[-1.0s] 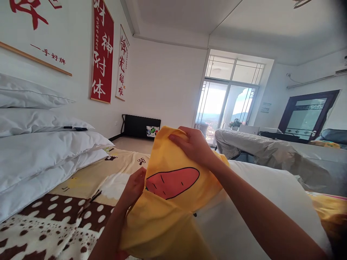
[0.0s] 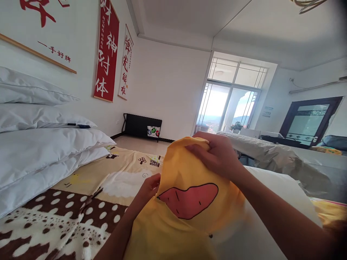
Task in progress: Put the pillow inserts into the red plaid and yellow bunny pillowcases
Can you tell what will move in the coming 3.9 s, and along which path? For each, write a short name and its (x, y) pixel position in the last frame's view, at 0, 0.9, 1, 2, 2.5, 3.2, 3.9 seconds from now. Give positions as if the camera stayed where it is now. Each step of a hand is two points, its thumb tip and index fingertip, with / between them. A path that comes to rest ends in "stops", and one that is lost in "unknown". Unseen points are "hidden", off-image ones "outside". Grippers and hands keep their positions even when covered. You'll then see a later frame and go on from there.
yellow bunny pillowcase: (184, 206) (182, 195) (182, 196) (169, 189) (151, 167) (150, 184) (152, 198)
white pillow insert: (266, 217) (259, 220) (260, 221) (248, 221) (258, 211) (255, 233) (268, 249)
right hand: (186, 144)/(196, 153) (185, 130)/(192, 139) (185, 130)/(191, 139) (221, 166)/(219, 176) (202, 155)/(208, 162) (195, 178)/(197, 180) (224, 192)/(227, 188)

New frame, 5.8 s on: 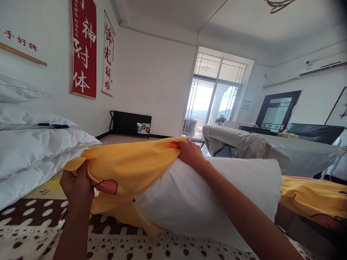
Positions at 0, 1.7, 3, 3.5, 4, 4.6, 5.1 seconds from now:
yellow bunny pillowcase: (127, 173) (134, 171) (130, 179) (131, 176) (132, 174) (131, 174) (134, 174)
white pillow insert: (211, 195) (214, 186) (208, 190) (204, 194) (205, 195) (203, 184) (191, 187)
left hand: (89, 159)/(85, 160) (114, 169)/(114, 166) (112, 175)/(109, 179) (112, 169)/(108, 175) (101, 171)/(106, 172) (115, 166)/(113, 163) (123, 177)/(120, 177)
right hand: (179, 151)/(176, 149) (164, 169)/(163, 169) (145, 149)/(151, 153) (155, 143)/(162, 153) (156, 146)/(162, 154) (152, 170)/(152, 152) (203, 183)/(200, 171)

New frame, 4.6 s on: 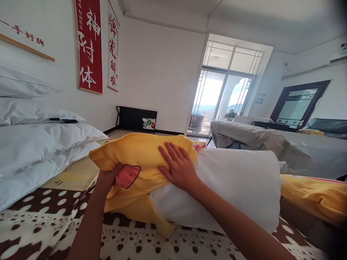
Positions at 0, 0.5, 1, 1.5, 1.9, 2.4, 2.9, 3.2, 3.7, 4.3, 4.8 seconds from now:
yellow bunny pillowcase: (138, 170) (141, 169) (145, 174) (128, 180) (125, 195) (112, 191) (114, 188) (116, 186) (116, 190) (115, 191) (112, 186)
white pillow insert: (217, 184) (200, 184) (198, 180) (198, 187) (192, 196) (187, 181) (184, 156) (185, 162) (185, 184) (184, 192) (185, 188)
left hand: (123, 162)/(120, 158) (130, 172)/(128, 172) (131, 174)/(125, 182) (106, 161)/(105, 168) (125, 171)/(126, 169) (161, 196)/(156, 202) (164, 191)/(165, 186) (161, 186)/(163, 187) (166, 196)/(164, 200) (168, 190)/(160, 191) (173, 194)/(166, 201)
right hand: (160, 166)/(160, 147) (214, 181)/(210, 169) (232, 183)/(230, 186) (247, 186)/(248, 195) (206, 235)/(196, 213) (173, 199)/(164, 193) (155, 169)/(153, 170) (163, 174)/(158, 174) (173, 209)/(169, 209) (177, 160)/(177, 162) (173, 164)/(174, 169)

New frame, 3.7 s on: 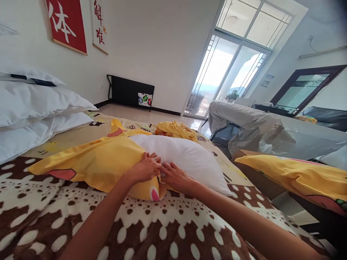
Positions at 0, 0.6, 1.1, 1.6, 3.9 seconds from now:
yellow bunny pillowcase: (106, 162) (104, 163) (102, 158) (77, 124) (200, 125)
white pillow insert: (179, 159) (176, 167) (178, 163) (222, 174) (180, 183)
left hand: (159, 170)/(156, 173) (161, 164)/(153, 165) (166, 168)/(158, 173) (147, 150)/(157, 140) (134, 119)/(131, 119)
right hand: (164, 181)/(161, 180) (173, 137)/(173, 138) (168, 140)/(168, 145) (178, 180)/(183, 190) (167, 213)/(170, 217)

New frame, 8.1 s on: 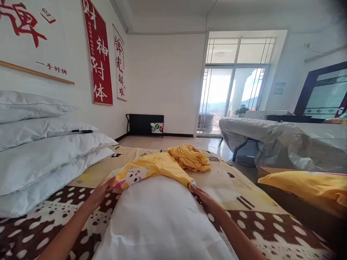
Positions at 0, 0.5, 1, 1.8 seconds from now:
yellow bunny pillowcase: (155, 168) (157, 169) (151, 173) (153, 179)
right hand: (192, 185)/(189, 189) (200, 174)/(195, 175) (187, 183)/(186, 186) (197, 191)/(195, 191)

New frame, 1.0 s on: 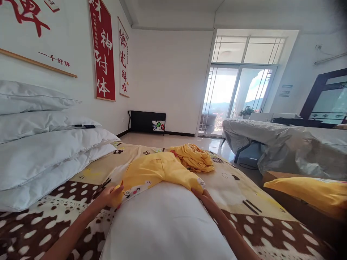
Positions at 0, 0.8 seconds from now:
left hand: (126, 184)/(121, 193) (122, 193)/(116, 205)
right hand: (194, 184)/(192, 186) (204, 192)/(201, 192)

